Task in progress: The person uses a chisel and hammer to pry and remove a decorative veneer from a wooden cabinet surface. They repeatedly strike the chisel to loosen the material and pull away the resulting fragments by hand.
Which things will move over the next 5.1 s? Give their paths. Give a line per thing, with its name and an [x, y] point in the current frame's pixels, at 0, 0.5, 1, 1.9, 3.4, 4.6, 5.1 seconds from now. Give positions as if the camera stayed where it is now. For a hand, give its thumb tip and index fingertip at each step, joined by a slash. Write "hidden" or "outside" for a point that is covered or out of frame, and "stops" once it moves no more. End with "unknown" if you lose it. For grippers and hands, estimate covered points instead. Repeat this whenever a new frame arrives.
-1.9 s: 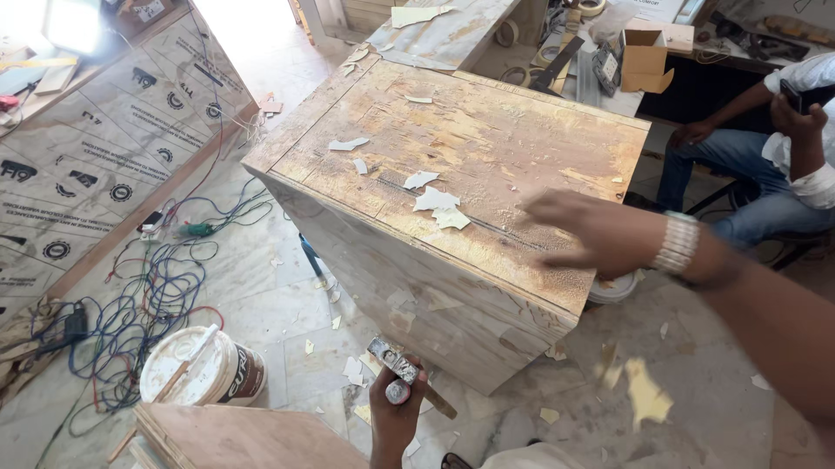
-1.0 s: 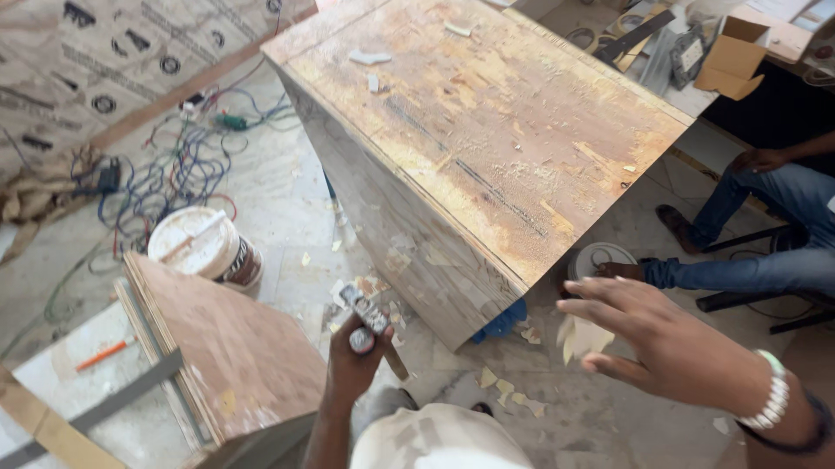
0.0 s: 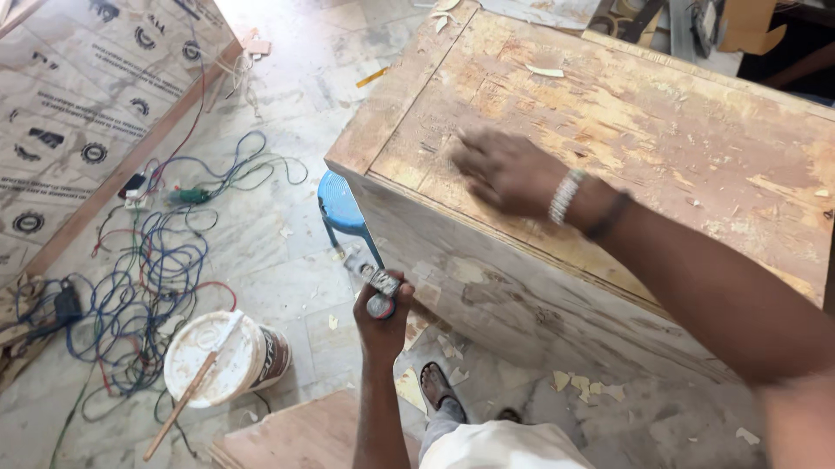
wooden-handled hammer: [402, 296] [386, 285] [429, 296] [302, 237] [351, 123] [227, 88] [248, 92]
chisel with blue and red handle: [380, 306] [365, 288] [405, 301] [279, 237] [282, 109] [406, 18] [422, 37]
small bent white veneer chip: [467, 138] [678, 324] hidden hidden hidden hidden hidden
tiny rectangular white veneer chip: [581, 261] [669, 351] hidden hidden hidden hidden hidden
left hand: [407, 287]/[399, 277] [393, 277]/[389, 269] [437, 290]/[430, 278] [304, 233]/[303, 220] [287, 119]/[282, 114] [355, 32]/[376, 31] [385, 56]/[398, 41]
right hand: [466, 189]/[455, 154] [672, 376]/[671, 310] [597, 376]/[586, 338] [324, 264]/[325, 248] [324, 134]/[333, 140] [237, 81]/[243, 92] [248, 82]/[268, 102]

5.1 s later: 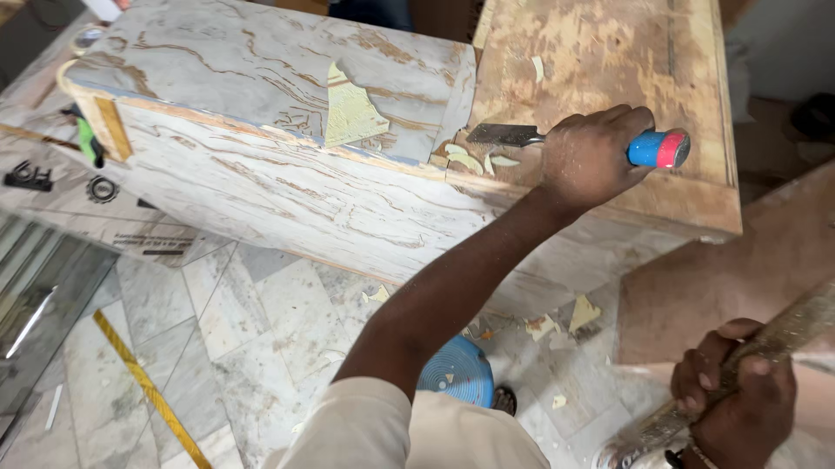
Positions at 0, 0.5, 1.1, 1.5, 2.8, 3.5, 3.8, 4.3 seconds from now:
wooden-handled hammer: [770, 347] [726, 310] [722, 290] [658, 254] [729, 319] [710, 320] [720, 308] [680, 264]
chisel with blue and red handle: [574, 141] [575, 128] [567, 134] [566, 136] [548, 141] [560, 151] stops
left hand: [656, 151]/[638, 136] [659, 131]/[643, 117] [638, 130]/[628, 129] [636, 138]/[627, 133] [614, 148]/[610, 145] [641, 140]/[630, 141] [644, 140]/[630, 139] [635, 146]/[630, 137]
right hand: [760, 352]/[726, 338] [758, 296]/[734, 280] [742, 272]/[712, 273] [644, 279]/[618, 280] [770, 313]/[737, 307] [728, 301]/[695, 296] [743, 300]/[704, 302] [664, 300]/[636, 301]

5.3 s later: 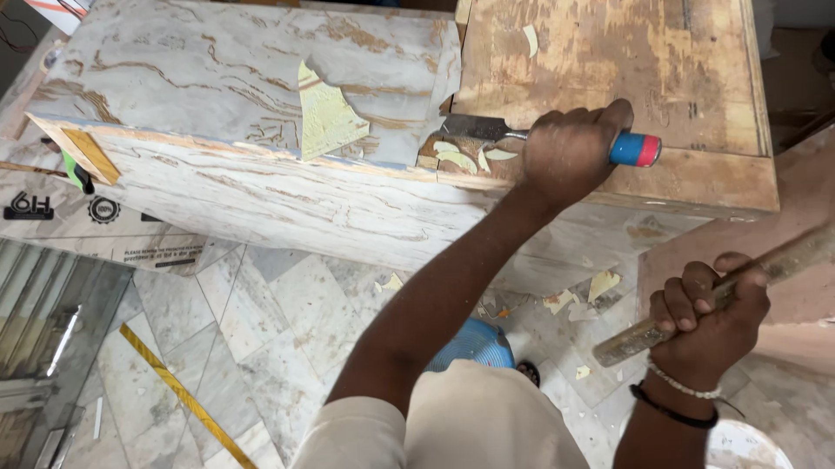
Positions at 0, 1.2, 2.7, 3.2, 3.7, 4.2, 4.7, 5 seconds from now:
wooden-handled hammer: [744, 278] [516, 405] [490, 316] [483, 389] [473, 302] [497, 305] [490, 339] [490, 297]
chisel with blue and red handle: [548, 138] [421, 198] [440, 191] [439, 180] [448, 169] [449, 167] [446, 170] [442, 158]
left hand: [618, 133]/[613, 130] [458, 247]/[431, 234] [468, 219]/[437, 156] [429, 245]/[430, 205] [404, 200]/[466, 196] [413, 193]/[473, 195] [431, 190]/[478, 190] [434, 193]/[475, 194]
right hand: [764, 272]/[721, 280] [469, 373]/[477, 363] [486, 339]/[490, 328] [466, 360]/[472, 360] [474, 325]/[478, 312] [483, 326]/[487, 314] [474, 337]/[483, 309] [477, 323]/[480, 314]

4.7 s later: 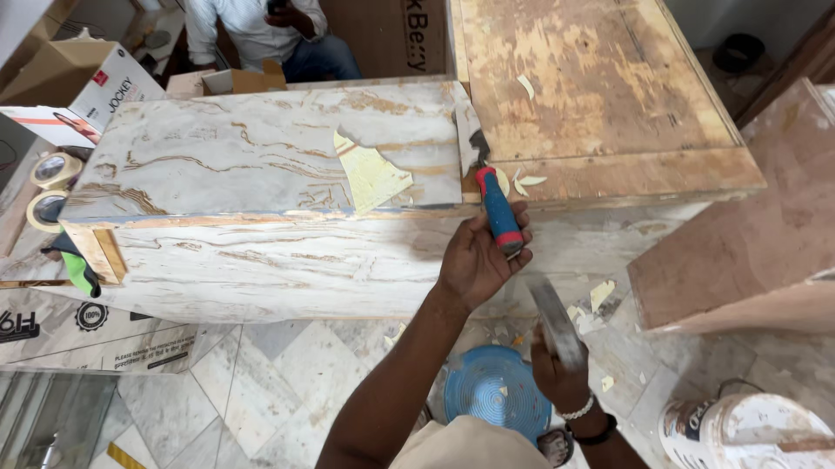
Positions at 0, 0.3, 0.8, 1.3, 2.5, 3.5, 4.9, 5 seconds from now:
wooden-handled hammer: [558, 332] [536, 299] [523, 284] [537, 287] [522, 248] [616, 322] [378, 359] [384, 362]
chisel with blue and red handle: [489, 186] [485, 176] [483, 162] [481, 157] [474, 145] [485, 198] [275, 362] [279, 371]
large triangular veneer fragment: [370, 175] [370, 175] [370, 175] [370, 175] [370, 175] [370, 175] [439, 128] [498, 122]
long narrow veneer strip: [467, 124] [467, 124] [467, 124] [467, 124] [465, 106] [539, 99] stops
left hand: [479, 206]/[520, 199] [485, 208]/[520, 203] [481, 191]/[516, 194] [478, 173]/[511, 177] [471, 159]/[500, 168] [477, 270]/[491, 255] [359, 352]/[348, 336] [366, 352]/[353, 336]
right hand: [543, 334]/[544, 306] [531, 326]/[530, 317] [529, 310]/[526, 299] [532, 307]/[531, 299] [527, 287]/[523, 278] [595, 350]/[591, 338] [422, 229]/[420, 165] [470, 214]/[474, 153]

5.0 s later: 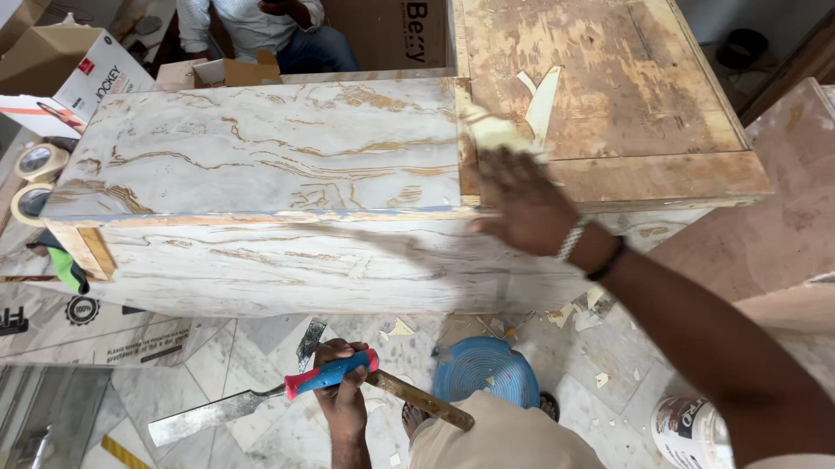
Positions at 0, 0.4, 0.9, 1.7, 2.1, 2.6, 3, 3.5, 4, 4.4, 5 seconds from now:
wooden-handled hammer: [382, 379] [408, 374] [404, 364] [403, 361] [410, 363] [413, 359] [409, 350] [428, 346] [434, 345] [464, 361] [505, 352]
chisel with blue and red handle: [271, 393] [299, 387] [295, 365] [297, 355] [304, 349] [313, 346] [307, 341] [332, 321] [341, 322] [379, 343] [434, 330]
large triangular veneer fragment: [498, 133] [718, 105] [718, 105] outside [657, 320] [657, 320] [657, 320] [657, 320] hidden hidden hidden
long narrow veneer strip: [543, 104] [589, 126] [598, 116] [780, 124] hidden hidden hidden hidden hidden hidden hidden
curved cream veneer sliver: [526, 81] [526, 81] [526, 81] [526, 81] [526, 81] [502, 85] hidden hidden hidden hidden hidden
left hand: [363, 369]/[349, 353] [392, 362]/[381, 345] [387, 354]/[378, 336] [388, 355]/[383, 334] [394, 353]/[390, 333] [400, 354]/[396, 331] [393, 347]/[388, 323] [415, 338]/[415, 315] [425, 341]/[423, 317] [460, 357]/[456, 334] [515, 354]/[507, 331]
right hand: [468, 225]/[471, 161] [588, 174]/[592, 133] [605, 167]/[632, 115] [662, 144]/[682, 107] [649, 147]/[675, 111] [453, 132]/[466, 87] [583, 125]/[602, 85] [593, 181]/[610, 136] [518, 237]/[514, 183] [656, 223]/[673, 181] [624, 219]/[652, 166]

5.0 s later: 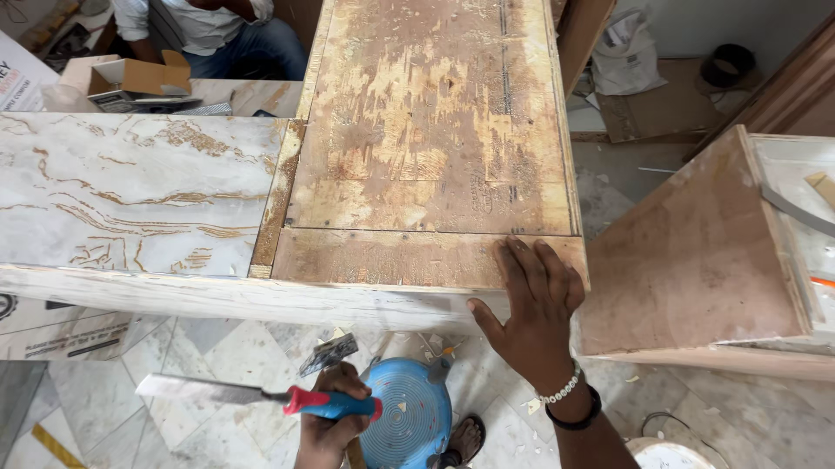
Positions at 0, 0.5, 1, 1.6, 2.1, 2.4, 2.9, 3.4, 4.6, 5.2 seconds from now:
wooden-handled hammer: [346, 423] [267, 329] [316, 256] [338, 262] [338, 269] [338, 270] [338, 269] [339, 262] [347, 261] [363, 242]
chisel with blue and red handle: [267, 396] [188, 262] [350, 139] [348, 149] [338, 148] [332, 143] [331, 143] [326, 137] [337, 132] [346, 99]
left hand: [358, 426]/[357, 399] [278, 336]/[282, 321] [367, 199]/[359, 215] [382, 201]/[372, 216] [377, 196]/[368, 212] [372, 194]/[362, 210] [370, 194]/[358, 213] [369, 194]/[356, 215] [377, 184]/[365, 202] [384, 155]/[387, 163]
right hand: [472, 301]/[503, 247] [481, 289]/[501, 226] [519, 240]/[508, 173] [508, 255]/[496, 192] [516, 249]/[499, 194] [524, 256]/[504, 197] [560, 235]/[544, 248] [591, 218]/[553, 249] [517, 251]/[509, 189] [470, 413]/[474, 367]

